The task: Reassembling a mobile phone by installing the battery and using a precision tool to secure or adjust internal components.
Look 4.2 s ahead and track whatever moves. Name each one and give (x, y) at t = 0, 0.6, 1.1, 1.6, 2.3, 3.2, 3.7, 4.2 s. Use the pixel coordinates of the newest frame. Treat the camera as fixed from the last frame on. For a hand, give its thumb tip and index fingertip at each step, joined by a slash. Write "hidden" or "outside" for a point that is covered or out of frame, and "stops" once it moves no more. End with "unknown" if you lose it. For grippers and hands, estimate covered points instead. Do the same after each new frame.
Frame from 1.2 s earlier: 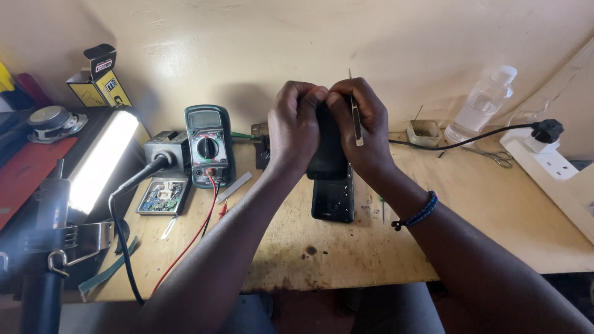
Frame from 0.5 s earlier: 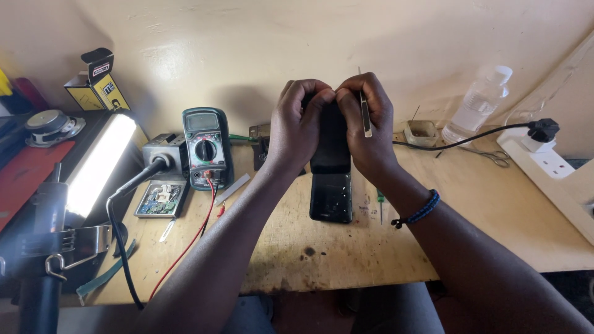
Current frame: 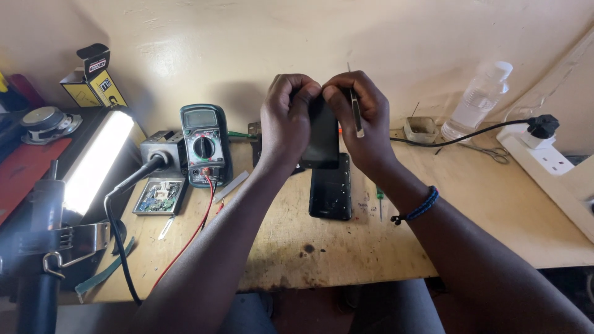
black smartphone body: (321, 130) (319, 124) (316, 124) (316, 125) (321, 123) (316, 114) (298, 108) (295, 125)
metal tweezers: (355, 106) (361, 101) (358, 105) (360, 103) (366, 98) (352, 119) (347, 127) (343, 154)
left hand: (312, 83)/(315, 88) (311, 74)/(318, 82) (293, 71)/(319, 74) (294, 72)/(321, 72) (322, 88)/(317, 59) (344, 114)/(290, 67) (290, 97)/(310, 65) (281, 78)/(294, 73)
right hand: (328, 87)/(323, 90) (327, 93)/(326, 86) (334, 90)/(327, 84) (338, 87)/(332, 80) (349, 82)/(339, 76) (354, 63)/(339, 68) (344, 142)/(351, 149) (366, 163)/(390, 162)

